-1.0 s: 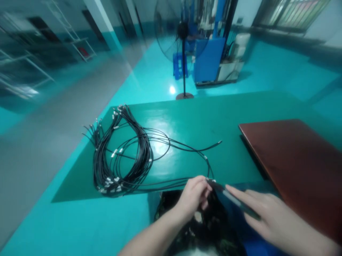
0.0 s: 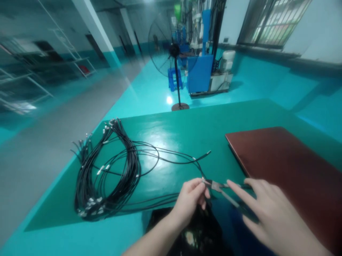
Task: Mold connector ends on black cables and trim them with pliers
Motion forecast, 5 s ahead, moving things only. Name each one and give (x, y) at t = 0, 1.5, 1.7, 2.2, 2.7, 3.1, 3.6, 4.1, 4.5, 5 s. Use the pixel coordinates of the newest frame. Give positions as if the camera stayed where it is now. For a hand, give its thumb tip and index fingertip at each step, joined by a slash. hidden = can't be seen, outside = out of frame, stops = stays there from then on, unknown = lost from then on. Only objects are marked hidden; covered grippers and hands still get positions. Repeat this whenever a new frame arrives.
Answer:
pliers with dark handles: (229, 193) (213, 209) (216, 211) (211, 208) (205, 213) (212, 206) (225, 209) (223, 210) (220, 216) (223, 219)
single black cable with connector: (181, 154) (178, 157) (177, 159) (174, 164) (172, 166) (171, 160) (175, 159) (176, 160) stops
left hand: (206, 182)/(209, 192) (192, 194)/(193, 205) (189, 194)/(193, 203) (184, 206)/(188, 219) (179, 209)/(180, 222) (181, 201)/(186, 210) (200, 192)/(207, 208) (200, 196)/(204, 215) (198, 200)/(202, 220) (195, 202)/(201, 211)
right hand: (247, 203)/(229, 181) (233, 222)/(214, 198) (233, 219)/(211, 198) (233, 213)/(208, 194) (226, 222)/(204, 202) (217, 219)/(202, 199) (244, 220)/(225, 195) (243, 221)/(223, 197) (241, 227)/(221, 202) (229, 229)/(212, 207)

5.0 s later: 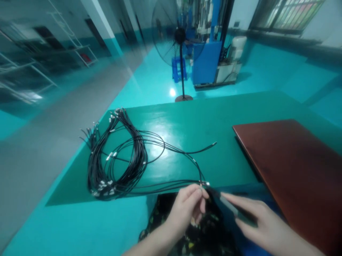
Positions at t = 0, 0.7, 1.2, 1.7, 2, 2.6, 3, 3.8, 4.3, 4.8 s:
pliers with dark handles: (230, 205) (221, 198) (184, 170) (142, 173) (145, 166) (177, 150) (199, 165) (206, 165) (191, 178) (197, 190)
single black cable with connector: (183, 151) (180, 149) (163, 150) (152, 149) (149, 146) (156, 146) (158, 136) (164, 140) (166, 141) (168, 145)
left hand: (202, 188)/(207, 196) (198, 190)/(202, 200) (171, 179)/(174, 196) (141, 190)/(148, 191) (150, 186)/(158, 189) (162, 167)/(169, 169) (176, 158)/(178, 169) (183, 157)/(185, 167) (174, 177)/(172, 178) (177, 192)/(174, 192)
right hand: (235, 214)/(219, 194) (245, 208)/(222, 186) (182, 178)/(175, 169) (159, 180)/(149, 179) (159, 174)/(153, 170) (187, 155)/(170, 144) (217, 173)/(195, 160) (221, 174)/(200, 159) (215, 187)/(191, 174) (214, 197)/(196, 202)

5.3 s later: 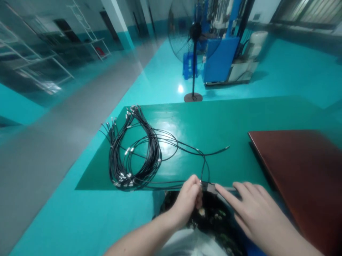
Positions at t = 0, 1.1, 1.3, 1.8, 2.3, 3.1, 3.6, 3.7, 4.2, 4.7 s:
pliers with dark handles: (219, 191) (221, 205) (218, 200) (211, 197) (206, 204) (223, 194) (222, 195) (223, 195) (222, 198) (219, 199)
single black cable with connector: (187, 145) (187, 148) (186, 149) (185, 150) (182, 151) (183, 145) (184, 146) stops
left hand: (200, 186)/(199, 189) (195, 190)/(194, 195) (196, 193)/(193, 194) (192, 197)/(190, 198) (187, 204)/(183, 204) (200, 184)/(199, 192) (200, 186)/(199, 196) (199, 187)/(199, 197) (198, 190)/(200, 198) (195, 189)/(196, 198)
right hand: (238, 204)/(217, 186) (235, 211)/(213, 195) (236, 208)/(215, 189) (230, 205)/(209, 191) (212, 207)/(194, 201) (241, 203)/(219, 185) (244, 207)/(220, 189) (244, 210)/(221, 189) (242, 215)/(220, 192) (236, 212)/(216, 191)

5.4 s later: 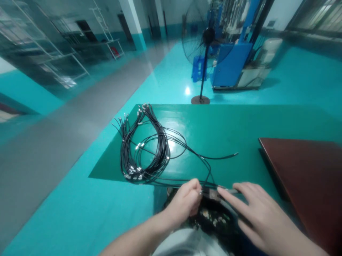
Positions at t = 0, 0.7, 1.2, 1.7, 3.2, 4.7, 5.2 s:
pliers with dark handles: (221, 196) (221, 206) (221, 197) (214, 201) (200, 205) (200, 212) (203, 217)
single black cable with connector: (193, 151) (190, 155) (191, 155) (189, 154) (181, 154) stops
left hand: (201, 192)/(197, 196) (190, 204)/(188, 203) (191, 196)/(189, 199) (188, 201)/(188, 204) (173, 199)/(175, 208) (181, 210)/(179, 215) (180, 209)/(179, 218)
right hand: (242, 209)/(220, 189) (237, 216)/(213, 211) (239, 207)/(217, 203) (230, 204)/(209, 191) (208, 214)/(190, 202) (219, 221)/(199, 207) (214, 223)/(193, 217)

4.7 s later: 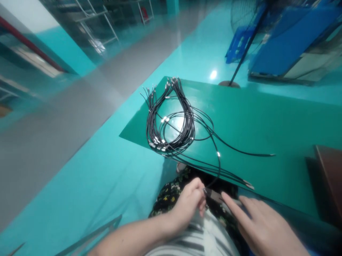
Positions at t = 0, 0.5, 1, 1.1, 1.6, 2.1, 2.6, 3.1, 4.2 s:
pliers with dark handles: (224, 200) (229, 206) (230, 204) (231, 205) (230, 207) (232, 213) (232, 205) (232, 210) (235, 220)
left hand: (203, 191)/(202, 195) (204, 190)/(202, 198) (207, 194)/(208, 203) (208, 195)/(209, 204) (209, 194)/(209, 203) (209, 196)/(210, 202) (213, 192)/(214, 202) (213, 194)/(214, 201) (216, 197)/(218, 204)
right hand: (246, 216)/(225, 196) (241, 216)/(217, 202) (251, 221)/(229, 197) (251, 221)/(229, 197) (259, 230)/(231, 202) (249, 222)/(224, 202) (257, 226)/(233, 199) (251, 228)/(227, 204) (251, 235)/(230, 210)

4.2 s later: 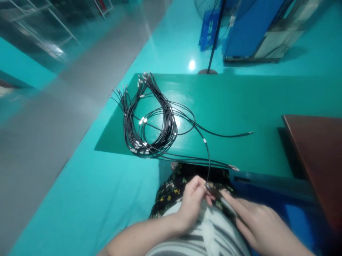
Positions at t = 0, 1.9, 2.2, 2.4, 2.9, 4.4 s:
pliers with dark handles: (224, 201) (256, 190) (257, 164) (235, 152) (240, 146) (240, 146)
single black cable with connector: (198, 129) (199, 125) (198, 126) (197, 122) (194, 122) (198, 109)
left hand: (205, 185)/(207, 191) (192, 172)/(191, 180) (195, 160)/(194, 167) (192, 155)/(193, 163) (190, 158)/(190, 162) (195, 154)/(190, 159)
right hand: (240, 211)/(219, 193) (273, 202)/(255, 176) (260, 166)/(250, 151) (239, 157)/(233, 145) (194, 158)/(190, 160) (196, 153)/(198, 159)

